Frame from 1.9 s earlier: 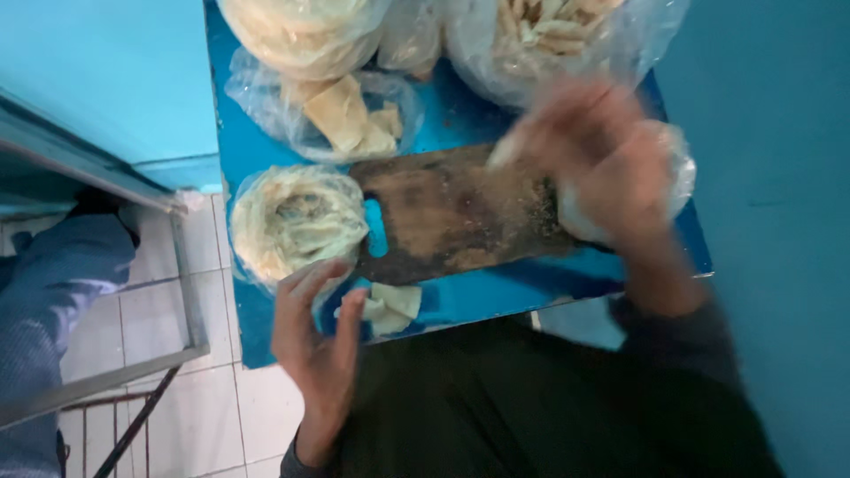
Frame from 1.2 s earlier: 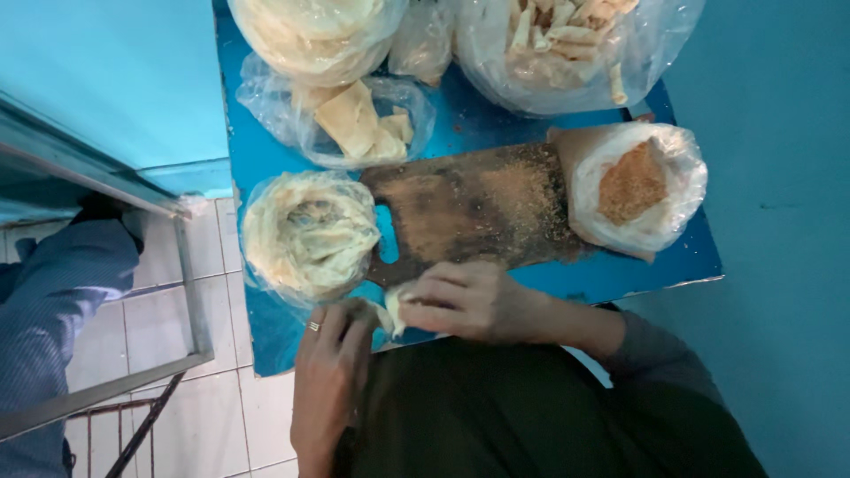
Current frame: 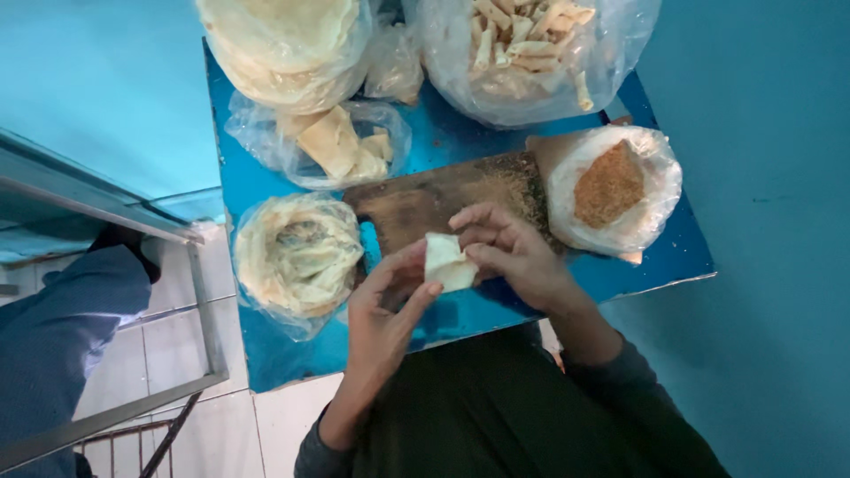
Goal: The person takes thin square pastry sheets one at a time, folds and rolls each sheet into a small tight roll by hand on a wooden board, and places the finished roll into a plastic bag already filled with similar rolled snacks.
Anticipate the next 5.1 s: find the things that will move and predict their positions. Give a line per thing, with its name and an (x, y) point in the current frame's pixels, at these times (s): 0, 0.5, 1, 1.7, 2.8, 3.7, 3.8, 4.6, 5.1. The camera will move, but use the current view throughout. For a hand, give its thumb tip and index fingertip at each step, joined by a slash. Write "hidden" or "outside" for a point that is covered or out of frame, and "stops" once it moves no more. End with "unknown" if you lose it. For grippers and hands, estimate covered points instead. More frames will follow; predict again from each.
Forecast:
thin pale pastry sheet: (448, 262) (437, 234) (446, 257) (427, 232) (425, 242) (435, 211) (444, 218) (425, 242) (428, 242)
left hand: (437, 286)/(426, 245) (431, 268)/(429, 251) (426, 270)/(423, 265) (303, 301)/(291, 293) (419, 265)/(412, 253) (456, 288)/(450, 272) (456, 286)/(451, 268) (434, 284)/(420, 254) (435, 284)/(423, 254)
right hand: (472, 254)/(458, 223) (455, 254)/(466, 224) (470, 249)/(475, 214) (435, 265)/(429, 243) (441, 254)/(439, 220) (341, 269)/(303, 267) (338, 266)/(334, 258) (460, 235)/(430, 226) (432, 235)/(405, 195)

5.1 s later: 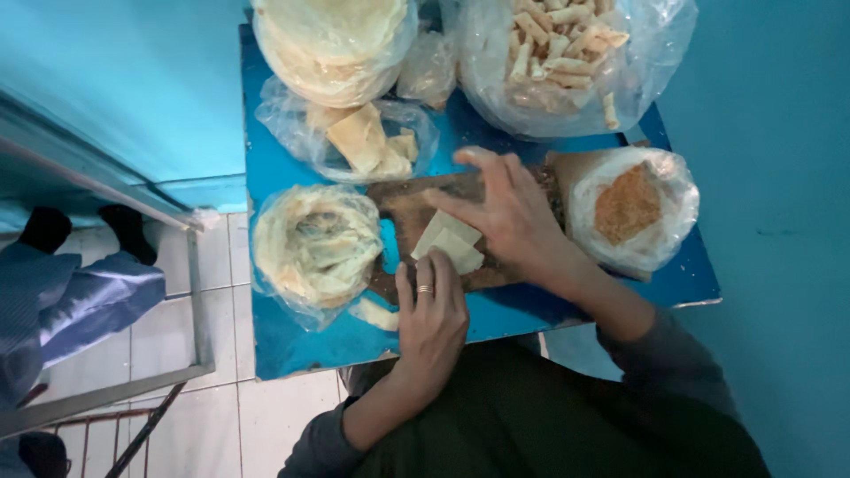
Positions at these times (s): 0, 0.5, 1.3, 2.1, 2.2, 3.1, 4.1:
thin pale pastry sheet: (448, 243) hidden hidden (416, 253) (419, 252) (448, 242) (448, 249)
left hand: (448, 286)/(439, 255) (453, 293)/(443, 265) (453, 295)/(443, 265) (450, 293)/(440, 258) (449, 291)/(439, 258) (449, 292)/(445, 258) (415, 271)/(406, 253)
right hand: (454, 236)/(433, 194) (386, 256)/(374, 251) (400, 257)/(364, 250) (398, 246)/(383, 245) (410, 248)/(403, 244) (469, 210)/(442, 181) (639, 220)/(653, 179)

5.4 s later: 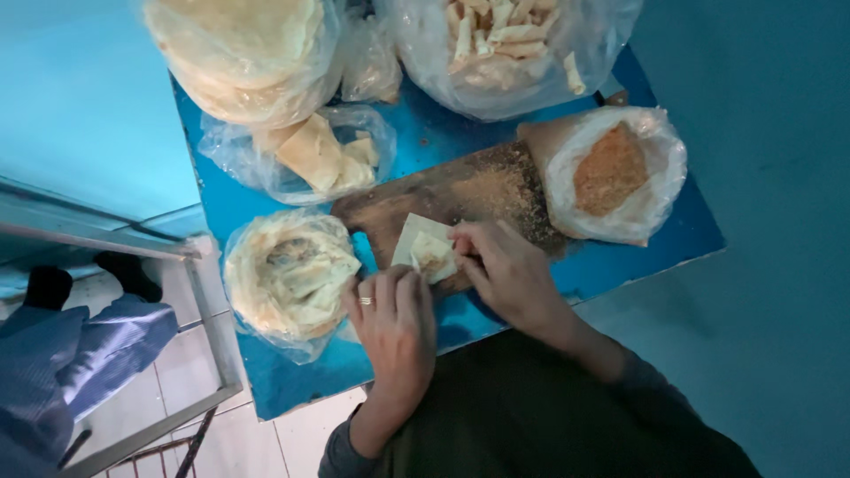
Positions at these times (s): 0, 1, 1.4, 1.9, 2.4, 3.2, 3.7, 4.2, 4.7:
left hand: (421, 281)/(415, 274) (420, 285)/(416, 268) (413, 296)/(413, 266) (406, 276)/(406, 244) (421, 263)/(411, 255) (414, 258)/(408, 254) (411, 262)/(414, 243) (390, 261)/(381, 231) (405, 269)/(393, 255)
right hand: (461, 260)/(457, 232) (442, 270)/(443, 239) (442, 269)/(436, 243) (443, 278)/(434, 257) (436, 257)/(437, 244) (436, 265)/(433, 249) (434, 259)/(433, 244) (419, 218)/(423, 199) (420, 234)/(422, 217)

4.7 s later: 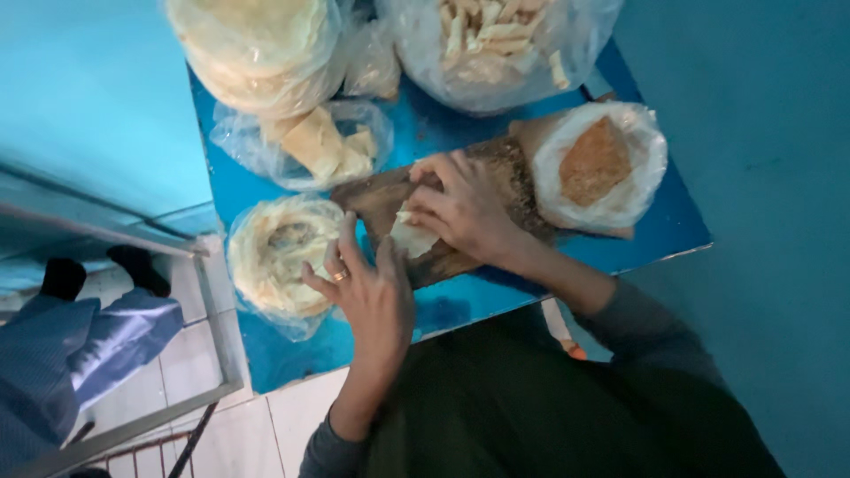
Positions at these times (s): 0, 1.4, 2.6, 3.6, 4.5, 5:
thin pale pastry sheet: (413, 235) (456, 209) (424, 240) (400, 259) (403, 260) (410, 255)
left hand: (398, 253)/(387, 240) (446, 211)/(433, 192) (416, 232)/(414, 215) (381, 278)/(374, 249) (380, 275)/(374, 256) (399, 273)/(394, 247)
right hand: (412, 219)/(415, 203) (578, 192)/(584, 172) (487, 212)/(499, 202) (413, 268)/(416, 260) (432, 259)/(420, 243) (435, 269)/(433, 239)

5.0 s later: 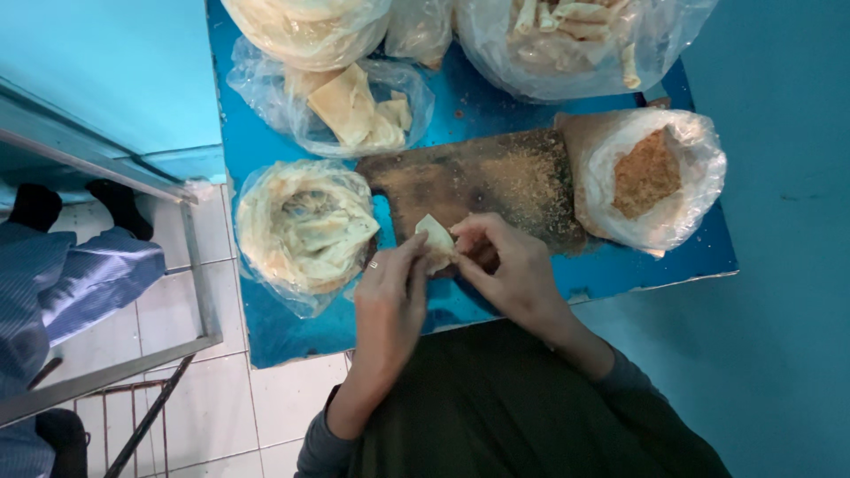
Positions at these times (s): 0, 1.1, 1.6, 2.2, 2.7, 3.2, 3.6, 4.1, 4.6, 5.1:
left hand: (421, 261)/(421, 234) (414, 277)/(416, 256) (408, 285)/(413, 252) (425, 272)/(415, 250) (419, 279)/(415, 253) (421, 269)/(419, 257) (429, 264)/(417, 253) (429, 270)/(424, 258) (424, 276)/(427, 262) (427, 246)/(412, 236)
right hand: (458, 260)/(460, 229) (441, 261)/(440, 239) (444, 265)/(437, 247) (449, 261)/(450, 248) (448, 274)/(440, 248) (435, 265)/(438, 255) (445, 264)/(450, 248) (450, 266)/(449, 252) (450, 270)/(445, 253) (444, 248)/(448, 241)

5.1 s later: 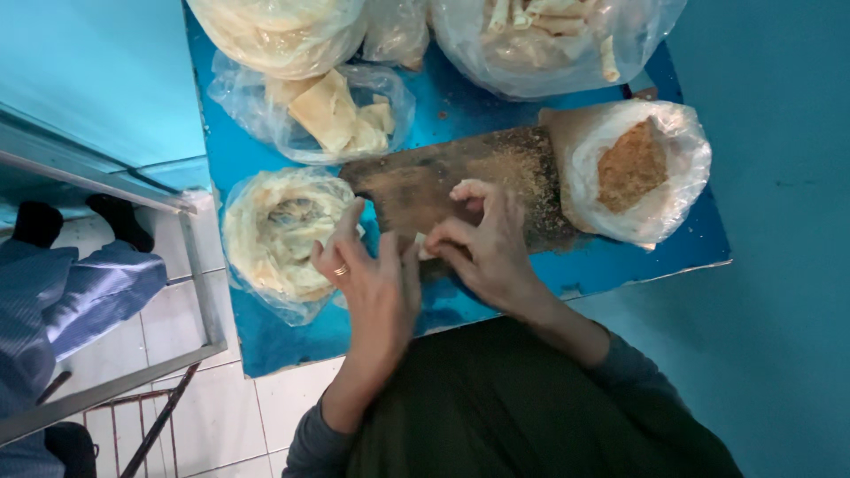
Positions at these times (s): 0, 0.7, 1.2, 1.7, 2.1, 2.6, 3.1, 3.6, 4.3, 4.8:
thin pale pastry sheet: (424, 247) (413, 241) (411, 239) (443, 256) (444, 253) (427, 253) hidden hidden hidden hidden
folded yellowish pastry sheets: (324, 112) (324, 112) (324, 112) (324, 112) (324, 112) (324, 112) (324, 112) (327, 118) (559, 247) (496, 268)
left hand: (413, 249)/(398, 239) (381, 246)/(365, 216) (374, 269)/(360, 243) (427, 265)/(426, 246) (430, 257)/(422, 244) (422, 266)/(414, 252) (339, 283)/(308, 268) (269, 305)/(249, 310) (268, 283)/(225, 291) (261, 283)/(228, 302)
right hand: (431, 250)/(434, 243) (424, 224)/(428, 201) (422, 241)/(425, 222) (452, 256)/(439, 253) (443, 275)/(445, 248) (443, 264)/(440, 247) (423, 111)/(381, 83) (323, 121)/(295, 121) (560, 255)/(548, 219) (495, 275)/(495, 244)

